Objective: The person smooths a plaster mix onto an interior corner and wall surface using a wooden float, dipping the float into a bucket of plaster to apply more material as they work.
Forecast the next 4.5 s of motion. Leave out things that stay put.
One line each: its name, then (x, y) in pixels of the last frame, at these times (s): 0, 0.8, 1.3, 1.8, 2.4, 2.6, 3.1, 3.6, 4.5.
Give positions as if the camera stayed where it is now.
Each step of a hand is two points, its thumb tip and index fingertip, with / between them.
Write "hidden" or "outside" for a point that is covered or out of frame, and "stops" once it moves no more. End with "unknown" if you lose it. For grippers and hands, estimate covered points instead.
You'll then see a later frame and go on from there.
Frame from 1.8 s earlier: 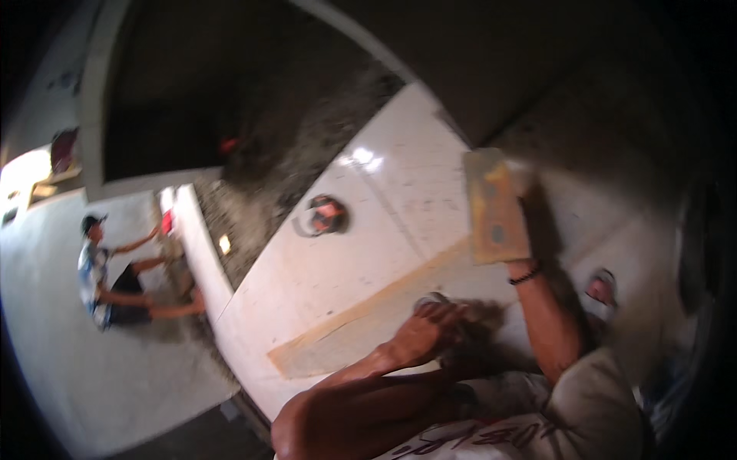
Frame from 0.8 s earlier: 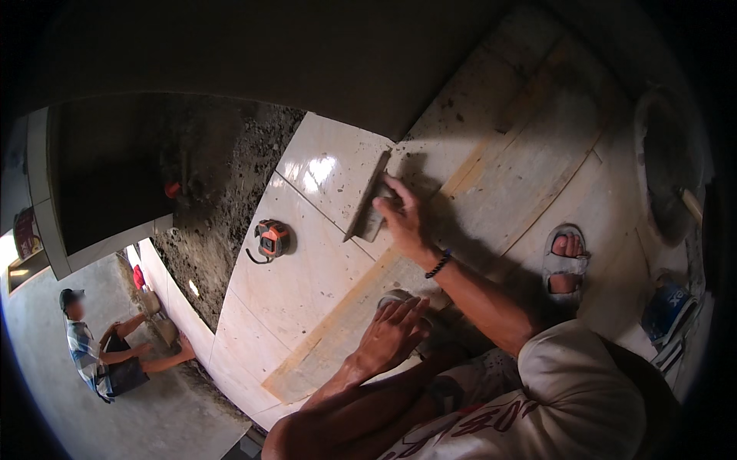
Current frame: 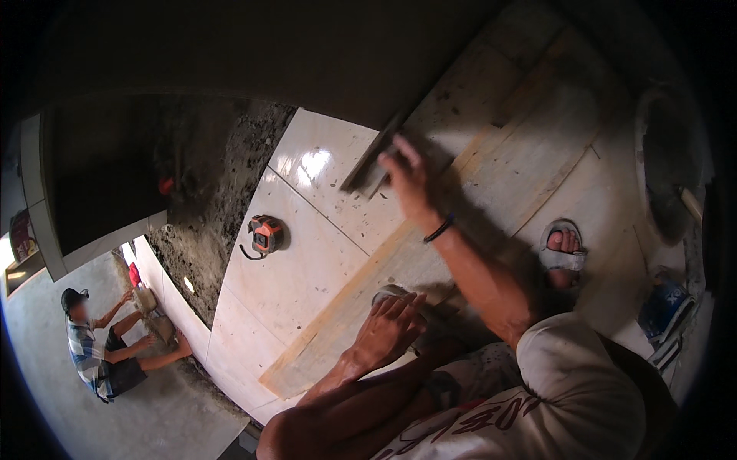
wooden plastering float: (374, 155) (397, 158) (397, 146) (418, 117) (425, 115) (430, 70) (451, 55) (464, 55) (492, 38)
left hand: (419, 330)/(421, 294) (419, 331)/(419, 296) (415, 329)/(414, 297) (413, 329)/(413, 295) (421, 327)/(419, 292) (420, 326)/(419, 292) (420, 319)/(418, 281) (417, 317)/(417, 281) (411, 317)/(408, 283)
right hand: (382, 160)/(388, 147) (407, 151)/(411, 137) (409, 137)/(413, 129) (432, 107)/(440, 94) (441, 111)/(447, 103) (438, 82)/(439, 65) (455, 63)/(451, 49) (471, 56)/(464, 46) (502, 44)/(497, 23)

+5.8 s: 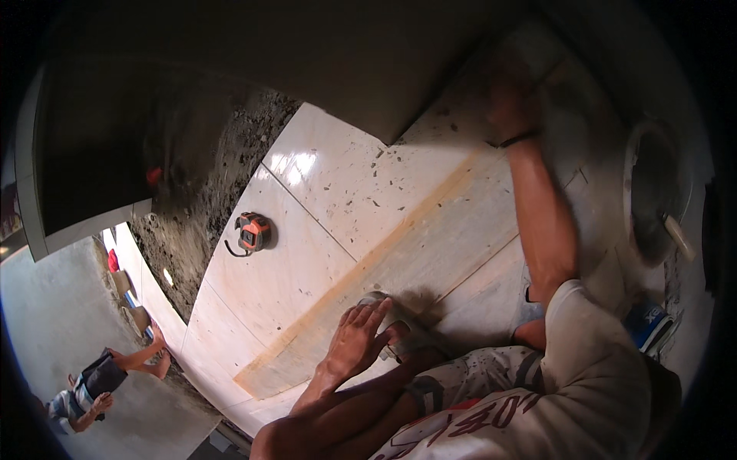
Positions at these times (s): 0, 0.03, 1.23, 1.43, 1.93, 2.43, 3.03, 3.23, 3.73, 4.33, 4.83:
wooden plastering float: (478, 83) (473, 88) (400, 184) (421, 217) (677, 217) (595, 178) (503, 80) (483, 46) (480, 66) (480, 55) (454, 88)
left hand: (393, 334)/(387, 300) (392, 336)/(386, 302) (415, 333)/(414, 297) (418, 332)/(423, 299) (418, 316)/(434, 286) (386, 306)/(409, 263) (405, 113)/(433, 76) (402, 111)/(429, 75) (386, 125)/(425, 68) (399, 109)/(441, 58) (405, 91)/(441, 49)
right hand: (489, 86)/(487, 59) (480, 93)/(478, 68) (410, 176)/(413, 156) (424, 211)/(419, 187) (677, 193)/(652, 169) (610, 165)/(587, 150) (512, 76)/(508, 62) (485, 49)/(488, 33) (485, 64)/(493, 48) (486, 60)/(498, 42) (463, 78)/(472, 57)

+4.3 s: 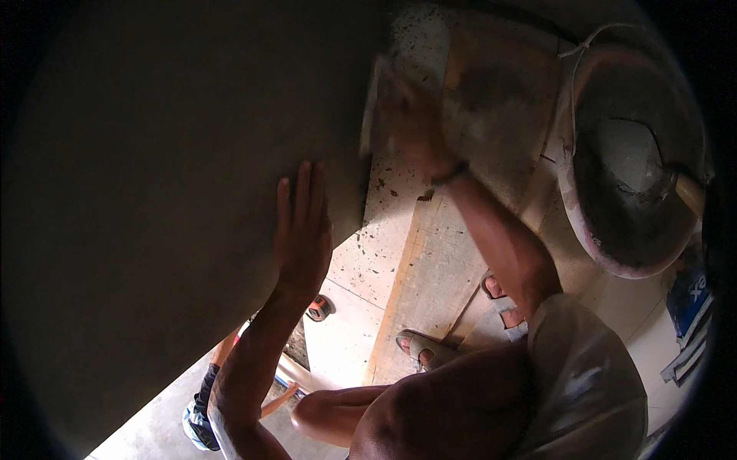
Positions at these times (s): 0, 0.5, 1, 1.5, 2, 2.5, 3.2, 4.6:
wooden plastering float: (375, 108) (369, 163) (351, 137) (336, 86) (358, 95) (366, 150) (355, 120) (341, 248)
left hand: (329, 225)/(325, 174) (330, 202)/(328, 155) (330, 203)/(328, 155) (357, 275)/(341, 234) (364, 360)/(352, 326) (327, 331)/(308, 288) (248, 281)/(215, 239) unknown
right hand: (384, 107)/(383, 77) (374, 145)/(369, 118) (356, 134)/(352, 106) (357, 107)/(356, 74) (361, 114)/(358, 85) (371, 154)/(368, 121) (363, 128)/(359, 97) (350, 244)/(346, 218)

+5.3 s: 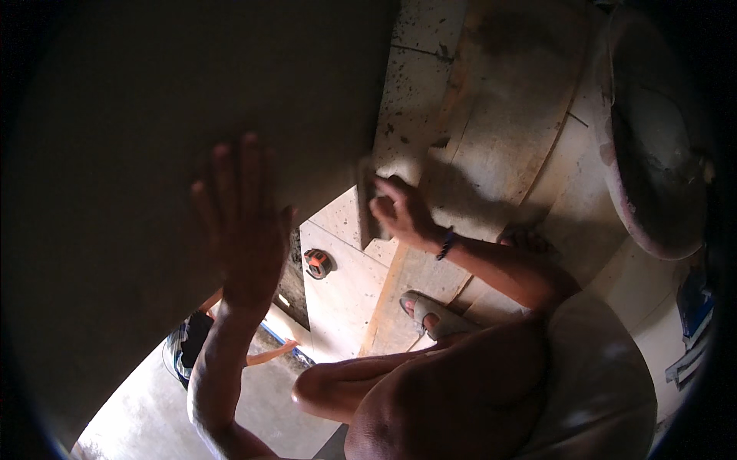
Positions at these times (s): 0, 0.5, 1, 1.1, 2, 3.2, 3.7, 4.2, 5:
wooden plastering float: (367, 204) (411, 147) (388, 133) (379, 115) (364, 85) (472, 191) (698, 180) (647, 112) (641, 117)
left hand: (293, 209)/(267, 149) (346, 159)/(347, 110) (344, 174)/(340, 123) (350, 200)/(335, 152) (352, 338)/(330, 307) (328, 152)/(344, 103) (347, 155)/(346, 109) (344, 159)/(340, 111) (343, 157)/(342, 114)
right hand: (373, 204)/(371, 176) (417, 149)/(420, 119) (393, 124)/(392, 95) (386, 104)/(385, 76) (369, 96)/(366, 67) (484, 184)/(464, 139) unknown

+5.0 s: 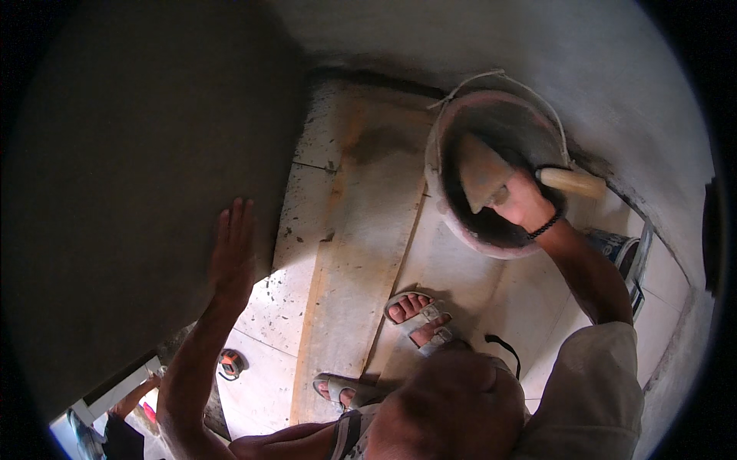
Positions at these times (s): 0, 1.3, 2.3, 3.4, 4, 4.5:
wooden plastering float: (484, 174) (256, 263) (284, 234) (279, 329) (272, 251) (284, 232)
left hand: (252, 253)/(253, 216) (282, 425)/(258, 400) (286, 437)/(258, 406) unknown
right hand: (497, 160)/(477, 155) (261, 266)/(261, 239) (283, 239)/(285, 216) (277, 322)/(279, 301) (280, 255)/(277, 244) (284, 241)/(288, 224)

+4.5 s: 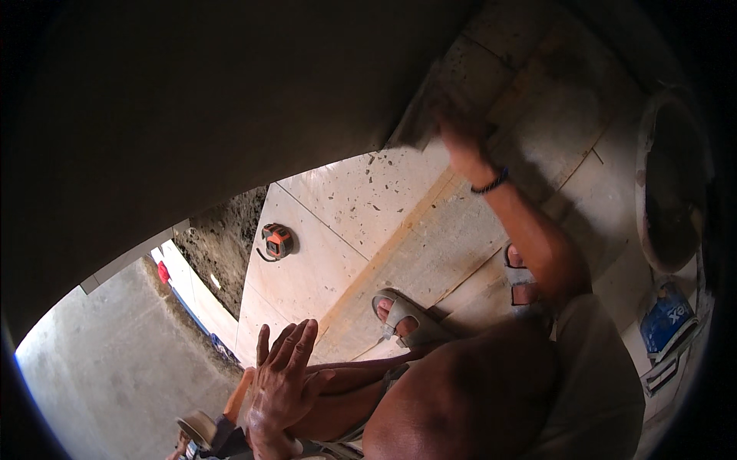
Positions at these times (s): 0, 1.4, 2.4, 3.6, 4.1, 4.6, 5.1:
wooden plastering float: (418, 108) (359, 169) (358, 137) (453, 34) (434, 67) (344, 207) (414, 57)
left hand: (334, 373)/(309, 322) (340, 374)/(317, 320) (335, 369)/(315, 315) (335, 359)/(316, 305) (347, 359)/(335, 291) (336, 231)/(363, 145) (384, 144)/(415, 75)
right hand: (418, 118)/(423, 102) (365, 178)/(372, 160) (362, 150)/(370, 126) (467, 34)/(463, 18) (447, 66)/(445, 51) (352, 208)/(353, 192) (428, 70)/(421, 56)

